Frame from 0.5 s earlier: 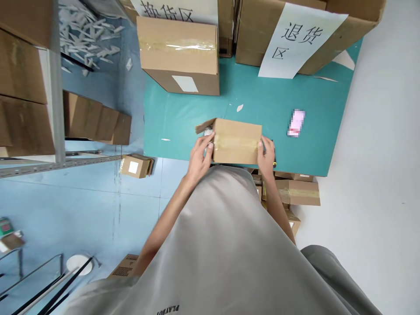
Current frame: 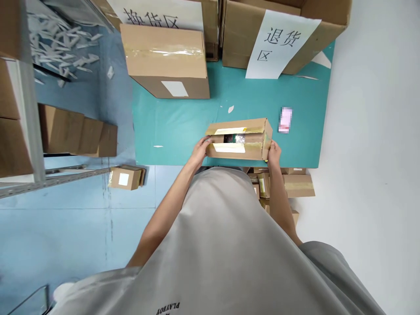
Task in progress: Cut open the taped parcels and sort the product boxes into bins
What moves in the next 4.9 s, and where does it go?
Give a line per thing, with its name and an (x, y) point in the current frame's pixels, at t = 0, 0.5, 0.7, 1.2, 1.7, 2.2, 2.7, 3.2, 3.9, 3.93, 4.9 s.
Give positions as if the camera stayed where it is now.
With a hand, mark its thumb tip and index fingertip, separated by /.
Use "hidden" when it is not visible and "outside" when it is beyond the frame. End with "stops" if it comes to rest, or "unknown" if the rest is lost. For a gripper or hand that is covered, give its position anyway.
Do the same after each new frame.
small cardboard shipping box with flaps: (238, 140) (221, 138) (221, 138) (219, 131) (219, 136) (223, 135) (214, 129) stops
clear plastic cushioning wrap: hidden (215, 131) (215, 131) (215, 131) (215, 131) (220, 133) (212, 135) (103, 111) (165, 122) stops
green product box with pink bottle picture: hidden (220, 131) (220, 131) (220, 131) (220, 131) (220, 131) (220, 131) (220, 131) (202, 132) (206, 131) (216, 133)
left hand: (208, 138)/(211, 138) (201, 146)/(197, 134) (200, 155)/(197, 138) (207, 159)/(215, 143) (202, 159)/(183, 133) (217, 138)/(218, 119) (211, 133)/(218, 131) (133, 134)/(130, 130) (199, 127)/(205, 114) (204, 129)/(211, 118) (207, 143)/(203, 110)

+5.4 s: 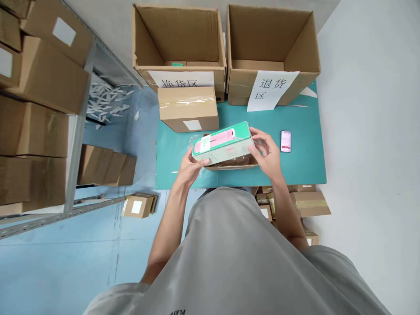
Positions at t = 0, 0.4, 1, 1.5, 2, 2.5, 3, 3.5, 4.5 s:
green product box with pink bottle picture: (223, 144) (227, 142) (227, 136) (232, 140) (222, 134) (230, 133) (228, 137) (227, 136) (223, 136)
left hand: (210, 160)/(204, 145) (213, 158)/(215, 152) (220, 160)/(212, 151) (223, 163)/(217, 155) (223, 160)/(205, 150) (223, 160)/(210, 151) (212, 155)/(220, 157) (223, 162)/(213, 155) (215, 165)/(199, 153)
right hand: (250, 148)/(249, 139) (238, 131)/(237, 118) (236, 126)/(237, 108) (226, 123)/(234, 107) (229, 120)/(235, 106) (238, 120)/(237, 106) (237, 114)/(235, 107) (231, 118)/(235, 113) (236, 116)/(234, 114)

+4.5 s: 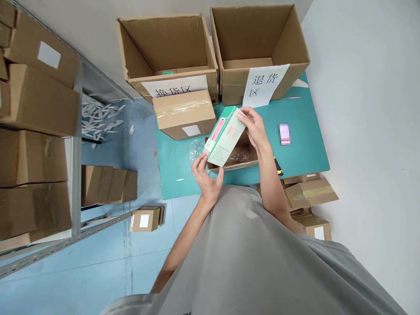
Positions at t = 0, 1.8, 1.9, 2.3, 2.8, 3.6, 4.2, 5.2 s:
clear plastic cushioning wrap: (196, 153) (196, 153) (196, 153) (196, 153) (196, 153) (196, 153) (196, 153) (230, 145)
green product box with pink bottle picture: (224, 136) (225, 134) (224, 135) (222, 140) (229, 140) (226, 27) (226, 67) (226, 67)
left hand: (222, 165)/(205, 155) (220, 104)/(217, 102) unknown
right hand: (238, 114)/(234, 112) (235, 134)/(223, 147) (233, 141)/(220, 157) (238, 141)/(223, 153) (233, 121)/(234, 116) (232, 37)/(227, 36) (255, 97)/(252, 98) (240, 146)/(234, 140)

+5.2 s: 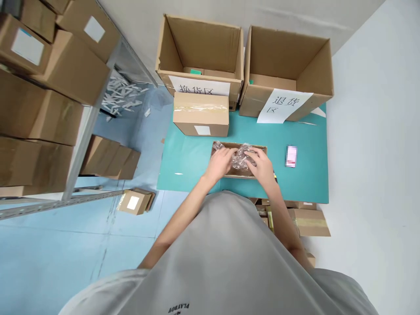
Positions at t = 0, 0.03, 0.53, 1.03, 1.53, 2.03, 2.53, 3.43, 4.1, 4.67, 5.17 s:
small cardboard shipping box with flaps: (238, 161) (238, 161) (239, 160) (185, 167) (75, 207) (159, 196) stops
clear plastic cushioning wrap: (236, 156) (239, 158) (236, 164) (188, 169) (100, 198) hidden hidden hidden hidden hidden hidden
left hand: (228, 161)/(238, 152) (229, 161)/(238, 152) (216, 163)/(204, 151) (164, 183)/(163, 179) (78, 234)/(71, 235) (173, 176)/(173, 176) (255, 163)/(248, 165) (276, 167)/(272, 168) (267, 189)/(261, 185) (295, 228)/(290, 218) unknown
right hand: (245, 160)/(241, 152) (245, 159)/(241, 153) (258, 165)/(264, 157) (210, 162)/(212, 155) (107, 181)/(118, 167) (193, 181)/(193, 177) (276, 166)/(273, 164) (279, 168)/(276, 165) (275, 209)/(272, 204) (303, 250)/(295, 244) (307, 232)/(301, 230)

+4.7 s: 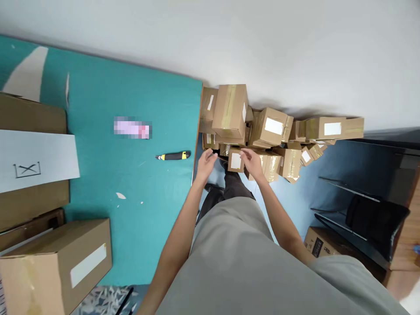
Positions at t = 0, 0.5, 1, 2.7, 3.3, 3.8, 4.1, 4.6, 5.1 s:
large taped cardboard parcel: (230, 111) (229, 108) (208, 143) (126, 228) stops
taped cardboard parcel with wide white label: (269, 127) (269, 127) (269, 127) (265, 137) (159, 179) (203, 157) (267, 140) (259, 129) (265, 131)
right hand: (239, 151)/(238, 150) (236, 120)/(237, 121) (237, 179)/(236, 160) (283, 144)/(282, 142) (207, 179)/(205, 173) (243, 169)/(242, 162) (285, 156)/(285, 155) (247, 131)/(248, 129) unknown

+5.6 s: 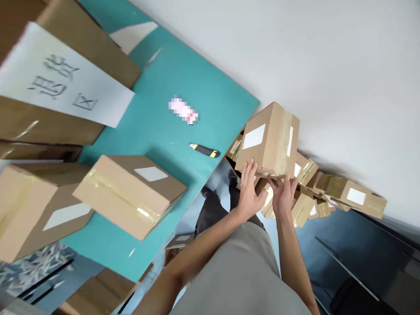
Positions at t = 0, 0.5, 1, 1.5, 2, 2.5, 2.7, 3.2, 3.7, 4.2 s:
large taped cardboard parcel: (130, 194) (130, 194) (130, 194) (130, 194) (130, 194) (130, 194) (130, 194) (129, 196) (128, 198) (129, 178)
taped cardboard parcel with narrow white label: (270, 142) (165, 164) (159, 171) (159, 171) (159, 171) (159, 171) (159, 171) (159, 171) (162, 163) (157, 142)
small taped cardboard parcel: (302, 208) (302, 208) (302, 208) (302, 208) (299, 202) (320, 221) (275, 188) (171, 151) (171, 144) (160, 113)
left hand: (260, 188)/(256, 163) (189, 212)/(176, 200) (222, 214)/(221, 209) unknown
right hand: (286, 175)/(286, 172) (177, 184)/(185, 169) (226, 201)/(228, 190) (281, 212)/(283, 214) (286, 211)/(304, 215) (303, 233)/(326, 237) (267, 215)/(292, 200) (173, 175)/(189, 151) (174, 173)/(189, 146) (167, 140)/(180, 115)

